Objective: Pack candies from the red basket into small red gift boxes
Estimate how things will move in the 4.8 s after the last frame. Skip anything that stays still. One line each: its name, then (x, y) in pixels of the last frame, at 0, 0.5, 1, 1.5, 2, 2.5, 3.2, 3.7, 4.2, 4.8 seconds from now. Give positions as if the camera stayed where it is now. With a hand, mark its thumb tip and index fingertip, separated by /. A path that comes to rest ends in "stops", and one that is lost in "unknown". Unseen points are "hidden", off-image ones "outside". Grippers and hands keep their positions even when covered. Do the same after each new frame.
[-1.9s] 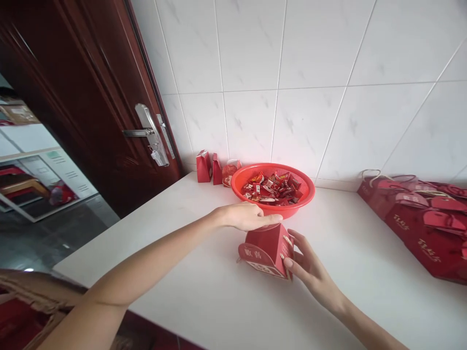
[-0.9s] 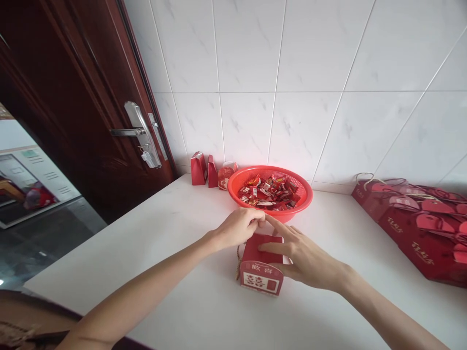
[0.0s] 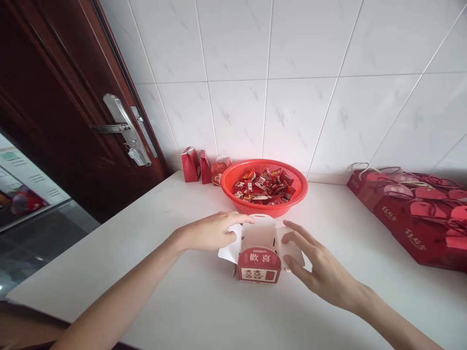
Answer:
red gift box with rope handles: (259, 253) (254, 244) stops
left hand: (229, 234)/(256, 222) (237, 229)/(255, 220) (250, 185)/(254, 186) (266, 181)/(275, 183) (271, 183)/(273, 179) (259, 169)/(255, 170) (264, 181)/(267, 180) (269, 178)/(266, 178) (270, 178)/(267, 177) (275, 161)/(275, 163)
right hand: (288, 253)/(283, 251) (288, 217)/(283, 208) (283, 168)/(284, 172) (288, 169)/(290, 168) (294, 169)/(298, 166) (291, 169)/(295, 167) (290, 170)/(291, 169) (289, 169)/(288, 169) (288, 170)/(287, 169) (287, 165)/(289, 168)

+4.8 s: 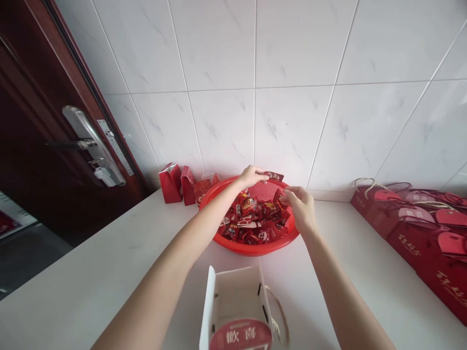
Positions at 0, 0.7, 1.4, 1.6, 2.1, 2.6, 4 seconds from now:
bunch of red candy packets: (274, 176) (290, 192) (293, 192) (294, 192) (294, 192) (291, 196) (291, 197)
left hand: (268, 179)/(269, 182) (267, 209)/(275, 205) (262, 205)/(265, 203) (267, 203)/(266, 197) (272, 187)/(270, 179) (281, 213)/(279, 208) (262, 221)/(272, 211)
right hand: (283, 188)/(284, 190) (291, 190)/(296, 197) (291, 193)/(292, 190) (290, 192)/(291, 190) (286, 189)/(293, 192) (288, 188)/(295, 187) (289, 190)/(293, 185)

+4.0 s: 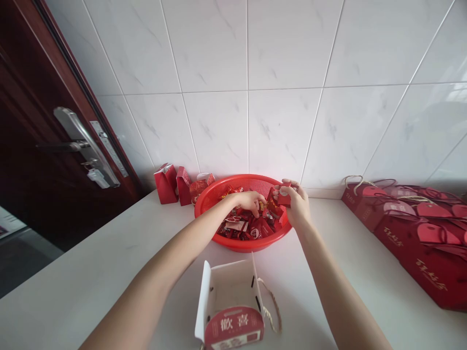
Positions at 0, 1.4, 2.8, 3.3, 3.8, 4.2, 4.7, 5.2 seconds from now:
left hand: (257, 218)/(266, 209) (257, 239)/(268, 230) (264, 195)/(264, 190) (261, 194)/(262, 186) (253, 190)/(256, 190) (257, 189)/(256, 188) (257, 181)/(253, 175) (259, 185)/(254, 178)
right hand: (281, 188)/(285, 183) (281, 189)/(282, 183) (281, 187)/(283, 183) (282, 186)/(284, 182) (281, 187)/(284, 184) (277, 188)/(279, 184) (272, 192)/(276, 185) (270, 195)/(272, 187)

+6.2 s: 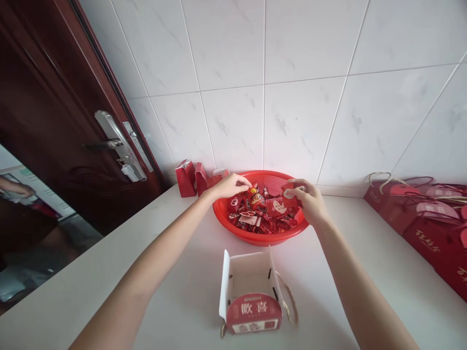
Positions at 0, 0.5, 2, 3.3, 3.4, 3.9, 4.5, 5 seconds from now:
pink candy packet: hidden hidden (258, 198) (263, 212) (260, 207) (269, 201) (284, 184) (285, 188)
left hand: (250, 190)/(252, 190) (281, 203)/(279, 204) (265, 207)/(268, 193) (269, 225)/(273, 210) (264, 218)/(270, 207) (266, 197)/(265, 199) (288, 189)/(281, 194) (246, 222)/(258, 220)
right hand: (287, 191)/(288, 183) (290, 187)/(292, 180) (285, 190)/(289, 182) (285, 191)/(289, 183) (285, 190)/(288, 183) (286, 190)/(289, 182) (289, 184)/(296, 181) (293, 184)/(299, 181)

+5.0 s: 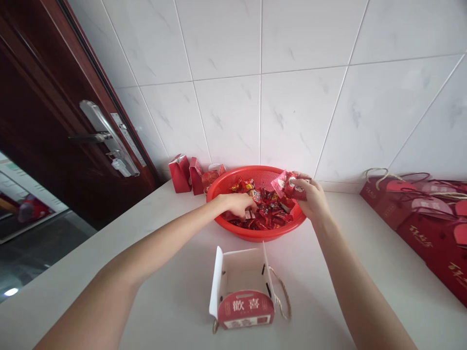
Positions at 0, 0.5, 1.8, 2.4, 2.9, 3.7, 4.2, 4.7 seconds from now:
red gift box with rope handles: (244, 290) (244, 290) (244, 290) (244, 290) (244, 290) (254, 305) (258, 314) (259, 318)
bunch of red candy packets: (294, 187) (293, 187) (292, 189) (289, 197) (293, 241) (272, 259) (267, 268) (263, 292)
pink candy packet: (281, 184) (280, 184) (277, 187) (282, 198) (289, 258) (268, 284) hidden hidden
red and gold candy packet: hidden hidden (242, 206) (248, 196) (246, 233) (243, 346) stops
left hand: (241, 218)/(253, 216) (244, 200)/(258, 194) (239, 214)/(236, 213) (254, 193)/(251, 181) (249, 218)/(251, 196) (249, 341)/(252, 271) outside/(258, 281) outside/(260, 289)
right hand: (289, 180)/(296, 177) (288, 180)/(296, 178) (285, 179)/(291, 176) (282, 190)/(281, 182) (254, 223)/(265, 224) (243, 235)/(251, 242) (245, 258)/(241, 272) (248, 264)/(251, 266)

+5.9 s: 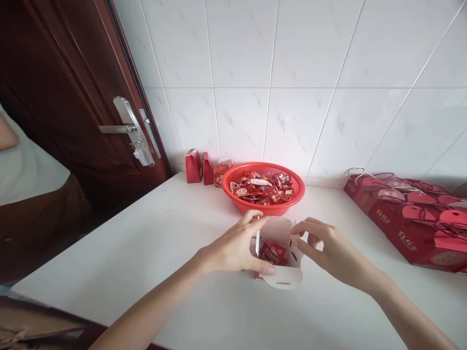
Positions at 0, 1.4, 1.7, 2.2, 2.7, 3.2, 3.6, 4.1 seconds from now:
red gift box with rope handles: (278, 256) (278, 251) (276, 250) (274, 246) (273, 246) (273, 248) (277, 251) (279, 250)
left hand: (276, 274)/(274, 217) (279, 230)/(287, 226) (282, 236)/(286, 219) (276, 232)/(284, 217) (274, 229)/(280, 216) (271, 231)/(282, 226) (273, 238)/(272, 232) (270, 234)/(272, 228)
right hand: (292, 237)/(290, 243) (291, 255)/(289, 240) (291, 255)/(286, 240) (288, 257)/(280, 240) (288, 258)/(278, 247) (286, 263)/(278, 255) (288, 240)/(288, 227) (298, 230)/(302, 248)

